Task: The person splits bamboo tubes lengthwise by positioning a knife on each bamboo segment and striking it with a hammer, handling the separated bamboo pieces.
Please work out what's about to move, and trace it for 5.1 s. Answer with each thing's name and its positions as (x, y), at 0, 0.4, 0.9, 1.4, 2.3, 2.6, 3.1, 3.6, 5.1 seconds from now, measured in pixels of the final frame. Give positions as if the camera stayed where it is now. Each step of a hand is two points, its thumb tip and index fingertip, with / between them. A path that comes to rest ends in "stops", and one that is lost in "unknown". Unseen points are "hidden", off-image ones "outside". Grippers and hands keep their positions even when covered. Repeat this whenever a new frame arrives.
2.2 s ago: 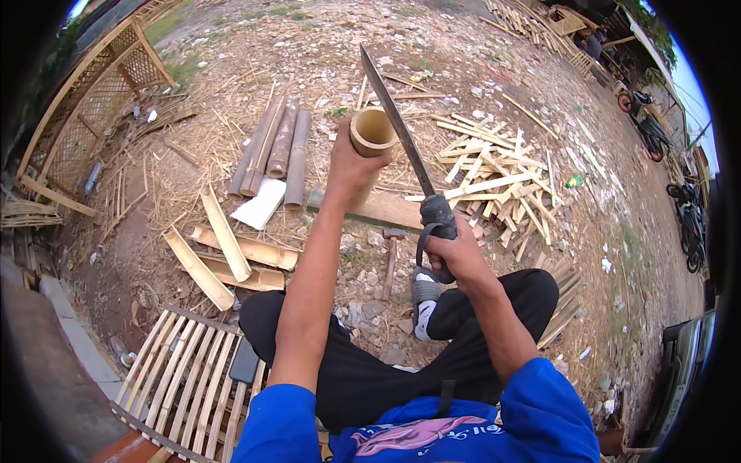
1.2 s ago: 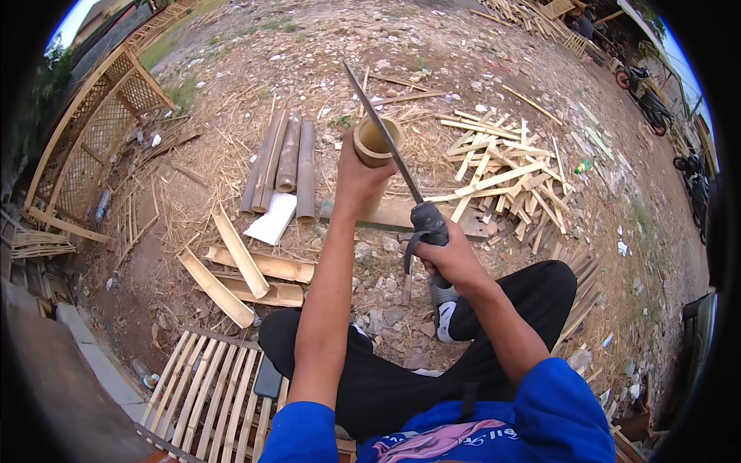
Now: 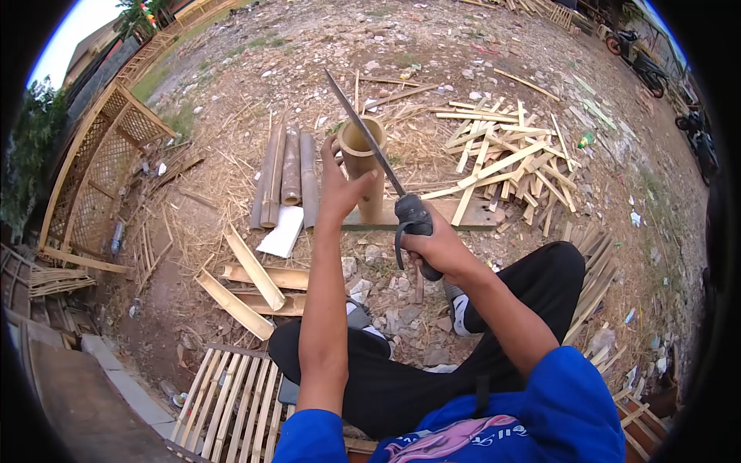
long knife with black handle: (394, 183) (393, 168) (379, 158) (382, 160) (378, 158) (353, 154) (347, 157) (343, 161) (343, 174)
yellowish hollow bamboo tube: (365, 168) (372, 151) (372, 151) (372, 151) (380, 144) (360, 148) (355, 153) stops
hammer with wooden handle: (419, 281) (419, 281) (419, 281) (419, 281) (419, 281) (419, 281) (419, 281) (419, 281) (417, 257)
left hand: (373, 175)/(333, 136) (380, 196)/(367, 194) (388, 190)/(387, 199) (396, 194)/(396, 207) (380, 184)/(388, 204) (353, 183)/(360, 201) (346, 193)/(351, 214) (341, 195)/(345, 214) (338, 198)/(345, 218)
right hand: (396, 240)/(403, 212) (384, 218)/(394, 197) (365, 202)/(376, 188) (369, 220)/(384, 186) (372, 139)/(389, 92) (349, 141)/(364, 107) (343, 147)/(357, 110) (343, 148)/(355, 111) (406, 271)/(423, 261)

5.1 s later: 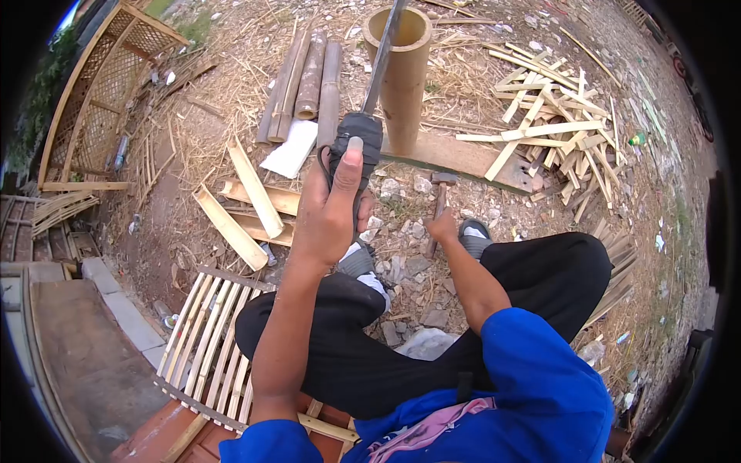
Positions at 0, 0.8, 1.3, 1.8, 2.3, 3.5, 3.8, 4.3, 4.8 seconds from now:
long knife with black handle: (370, 104) (380, 85) (382, 83) (380, 85) (385, 84) (385, 86) (385, 92) (383, 88) (375, 82)
hammer with wooden handle: (440, 206) (460, 192) (542, 51) outside hidden hidden (476, 28) hidden (504, 52)
left hand: (355, 144)/(363, 169) (364, 145)/(370, 160) (369, 150)/(370, 163) (364, 151)/(364, 159) (370, 149)/(368, 159) (371, 148)/(369, 158) (374, 149)/(369, 158) (372, 144)/(370, 155) (368, 135)/(371, 154)
right hand: (424, 219)/(445, 211) (450, 211)/(455, 211) (514, 94)/(522, 85) (509, 63)/(527, 92) unknown

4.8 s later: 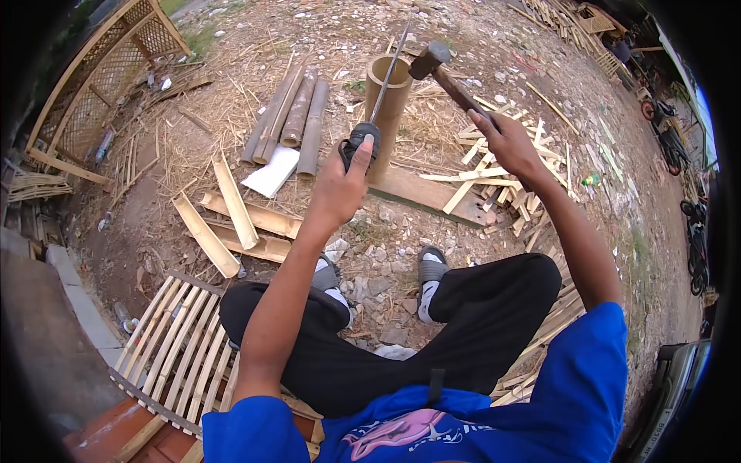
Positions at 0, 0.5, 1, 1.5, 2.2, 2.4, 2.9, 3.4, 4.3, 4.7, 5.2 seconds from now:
long knife with black handle: (376, 109) (390, 114) (381, 115) (347, 109) (396, 123) (390, 120) (390, 124) (392, 123) (396, 136) (384, 132) (367, 129)
yellowish hollow bamboo tube: (384, 113) (384, 113) (384, 113) (363, 116) (398, 113) (395, 110) (390, 114) (394, 114) (408, 123) (396, 120) (383, 122)
hammer with wooden handle: (459, 95) (444, 89) (541, 33) (464, 112) (457, 99) (532, 43) (453, 105) (553, 22) (439, 149) (552, 76) (431, 132)
left hand: (370, 140)/(364, 160) (382, 145)/(371, 165) (369, 148)/(361, 167) (343, 135)/(344, 159) (386, 154)/(370, 169) (383, 149)/(368, 167) (380, 153)/(365, 168) (386, 154)/(369, 170) (382, 188)/(364, 172) (371, 185)/(355, 169) (351, 184)/(344, 177)
right hand: (472, 115)/(485, 137) (458, 111)/(472, 131) (545, 24)/(541, 54) (477, 129)/(490, 151) (470, 115)/(485, 136) (533, 51)/(538, 74) (458, 122)/(479, 143) (561, 25)/(536, 55) (445, 180)/(458, 181) (547, 110)/(517, 132) (443, 160)/(454, 173)

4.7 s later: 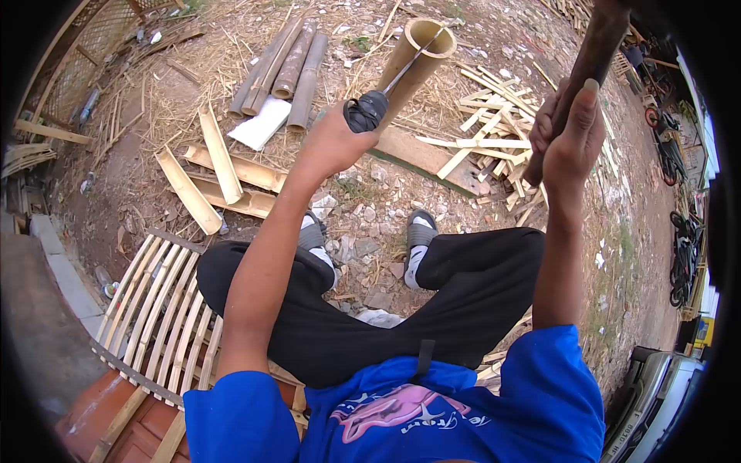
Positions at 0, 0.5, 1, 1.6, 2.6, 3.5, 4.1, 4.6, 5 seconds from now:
long knife with black handle: (394, 83) (375, 78) (389, 93) (387, 91) (383, 90) (382, 96) (382, 103) (385, 112) (375, 94)
yellowish hollow bamboo tube: (408, 72) (394, 73) (411, 77) (409, 75) (405, 71) (408, 74) (413, 74) (421, 87) (410, 72)
hammer with wooden handle: (595, 56) (447, 89) (433, 100) (440, 95) (467, 87) (430, 97) (416, 112) (422, 122) (477, 112)
left hand: (374, 138)/(356, 120) (351, 135)/(344, 128) (360, 149)/(350, 136) (361, 139)/(350, 131) (361, 139)/(350, 129) (363, 144)/(351, 136) (363, 145)/(348, 133) (361, 154)/(353, 144) (356, 144)/(343, 143)
right hand: (586, 87)/(549, 102) (458, 119)/(465, 135) (444, 129)/(458, 139) (456, 125)/(465, 137) (464, 113)/(464, 115) (441, 123)/(449, 134) (429, 138)/(442, 143) (425, 166)/(433, 159) (464, 144)/(461, 139)

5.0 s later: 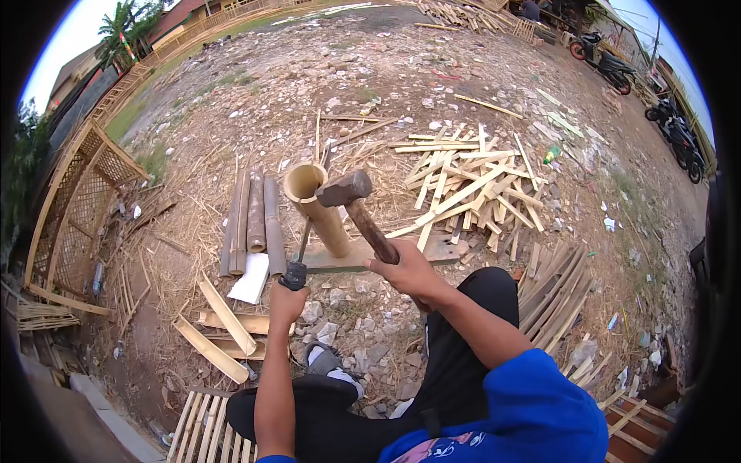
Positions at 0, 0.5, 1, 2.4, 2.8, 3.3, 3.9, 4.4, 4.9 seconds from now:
long knife with black handle: (304, 241) (314, 246) (294, 249) (288, 243) (292, 247) (283, 242) (292, 247) (287, 248) (294, 249)
yellowish hollow bamboo tube: (320, 211) (330, 217) (313, 224) (307, 219) (313, 223) (302, 218) (313, 221) (306, 220) (317, 222)
hammer with wooden handle: (368, 228) (428, 250) (420, 240) (364, 203) (377, 142) (364, 182) (355, 162) (363, 171) (373, 207)
left hand: (307, 289)/(299, 291) (312, 299)/(301, 296) (285, 306)/(272, 295) (279, 300)/(271, 290) (281, 301)/(269, 292) (273, 296)/(263, 289) (279, 300)/(271, 289) stops
right hand: (366, 264)/(369, 256) (411, 240)/(427, 247) (404, 251)/(415, 249) (380, 225)/(375, 215) (370, 183)/(376, 183) (373, 217)/(374, 202) (361, 199)/(366, 189) (364, 202)/(384, 197) (373, 232)/(388, 231)

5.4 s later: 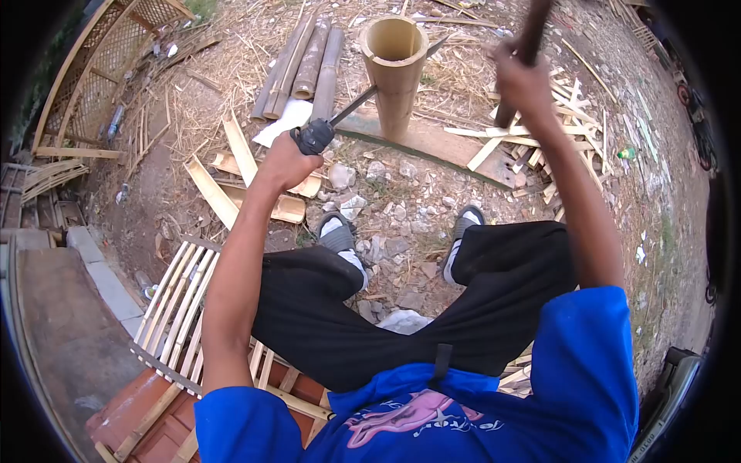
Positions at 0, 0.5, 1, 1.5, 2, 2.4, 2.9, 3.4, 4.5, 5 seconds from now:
long knife with black handle: (353, 105) (354, 103) (351, 99) (374, 103) (367, 93) (358, 92) (348, 81) (392, 88) (356, 81) (394, 97)
yellowish hollow bamboo tube: (395, 76) (392, 77) (383, 69) (416, 77) (408, 80) (402, 76) (386, 62) (434, 74) (383, 61) (417, 84)
hammer with wooden handle: (530, 37) (574, 36) (478, 121) (593, 40) (522, 92) (480, 92) (479, 126) (512, 126) (454, 163) (450, 113)
left hand: (318, 160)/(311, 147) (317, 156)/(307, 151) (321, 149)/(309, 148) (332, 150)/(325, 137) (309, 140)/(304, 128) (303, 137)/(295, 122) (308, 131)/(299, 126) (342, 129)/(333, 119) (329, 129)/(319, 126) (351, 139)/(348, 131)
right hand: (488, 47)/(495, 63) outside (475, 148)/(485, 153) (541, 40)/(553, 55) (516, 126)/(519, 129) (474, 120)/(479, 119) (468, 149)/(478, 158) (489, 149)/(501, 165) (444, 183)/(454, 196) (437, 146)/(451, 156)

